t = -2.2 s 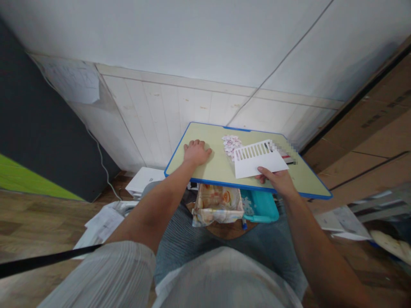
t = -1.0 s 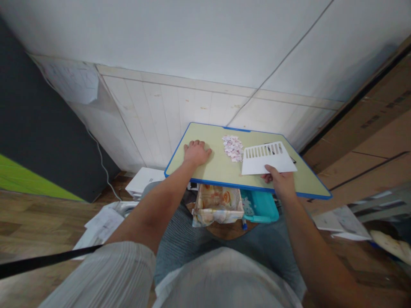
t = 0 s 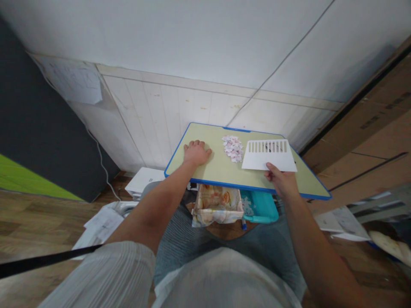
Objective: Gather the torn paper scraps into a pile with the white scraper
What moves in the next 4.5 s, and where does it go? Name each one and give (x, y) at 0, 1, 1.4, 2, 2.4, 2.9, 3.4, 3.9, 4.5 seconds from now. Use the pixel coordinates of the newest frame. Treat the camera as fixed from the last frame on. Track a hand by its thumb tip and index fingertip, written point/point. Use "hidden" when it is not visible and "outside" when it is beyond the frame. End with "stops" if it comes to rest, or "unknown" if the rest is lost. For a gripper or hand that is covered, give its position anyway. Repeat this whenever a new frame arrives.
white slotted plastic scraper: (269, 156) (259, 155) stops
right hand: (263, 163)/(268, 164) (258, 164)/(258, 171) (257, 164)/(257, 167) (258, 165)/(258, 170) (257, 162)/(256, 165) (255, 162)/(255, 166) (257, 163)/(256, 170) stops

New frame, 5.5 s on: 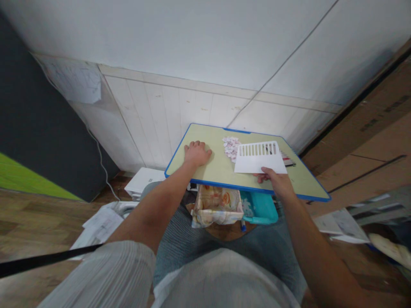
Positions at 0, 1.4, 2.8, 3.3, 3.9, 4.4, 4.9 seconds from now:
right hand: (259, 167)/(260, 170) (257, 165)/(259, 172) (257, 167)/(259, 174) (256, 171)/(258, 180) (260, 164)/(261, 167) (258, 168)/(260, 171) (259, 168)/(260, 172)

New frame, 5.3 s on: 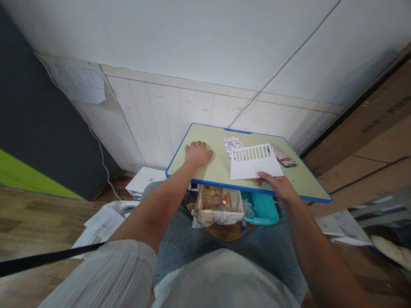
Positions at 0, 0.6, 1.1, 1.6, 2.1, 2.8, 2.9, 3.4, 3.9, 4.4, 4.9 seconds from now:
left hand: (210, 150)/(205, 146) (210, 150)/(206, 146) (209, 151)/(205, 148) (206, 151)/(204, 148) (201, 158)/(201, 153) (203, 167)/(203, 161) stops
right hand: (256, 171)/(259, 183) (255, 173)/(258, 181) (254, 170)/(256, 176) (251, 163)/(252, 167) (252, 166)/(253, 170) (255, 168)/(255, 170) (254, 168)/(255, 170) (252, 171)/(253, 177) (252, 166)/(253, 172) (251, 169)/(252, 176) (251, 171)/(253, 177)

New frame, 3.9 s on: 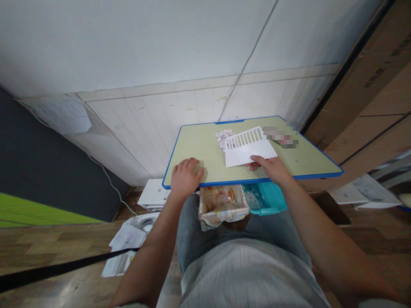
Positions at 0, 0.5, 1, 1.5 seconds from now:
white slotted plastic scraper: (249, 147) (244, 152) (244, 155) (244, 130)
left hand: (200, 168)/(199, 163) (200, 168)/(200, 163) (200, 169)/(200, 163) (203, 139)/(203, 137)
right hand: (248, 157)/(251, 163) (247, 161)/(251, 167) (247, 163)/(251, 168) (242, 138)/(246, 140)

